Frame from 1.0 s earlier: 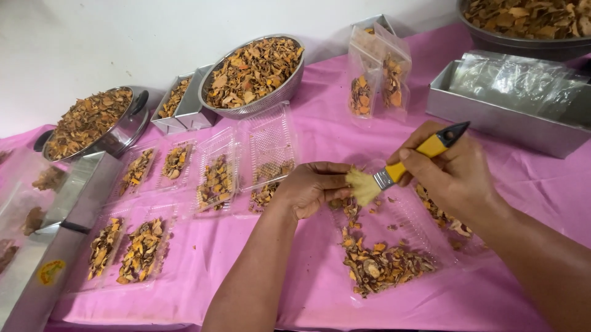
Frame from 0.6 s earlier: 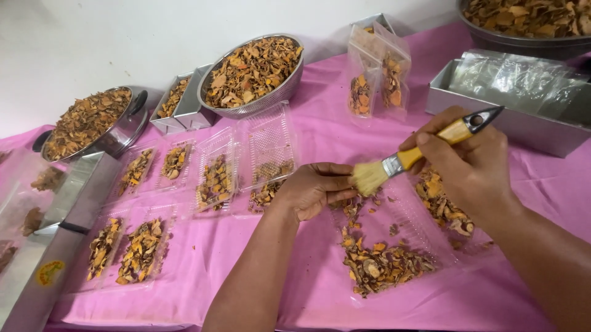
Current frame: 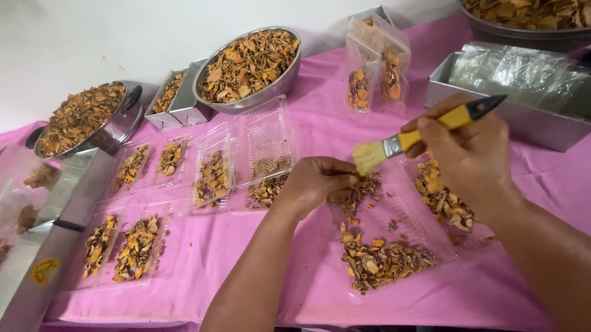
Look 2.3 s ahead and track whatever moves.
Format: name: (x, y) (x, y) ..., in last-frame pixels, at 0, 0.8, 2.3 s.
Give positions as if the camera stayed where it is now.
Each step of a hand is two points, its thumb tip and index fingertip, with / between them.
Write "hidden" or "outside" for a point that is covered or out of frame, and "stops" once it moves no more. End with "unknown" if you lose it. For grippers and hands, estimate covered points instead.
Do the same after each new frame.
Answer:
yellow-handled paintbrush: (425, 135) (417, 141) (417, 149)
left hand: (357, 182)/(357, 170) (395, 239)/(413, 230) (388, 266)/(411, 265)
right hand: (420, 123)/(419, 127) (412, 131)/(413, 135) (412, 142)/(411, 140)

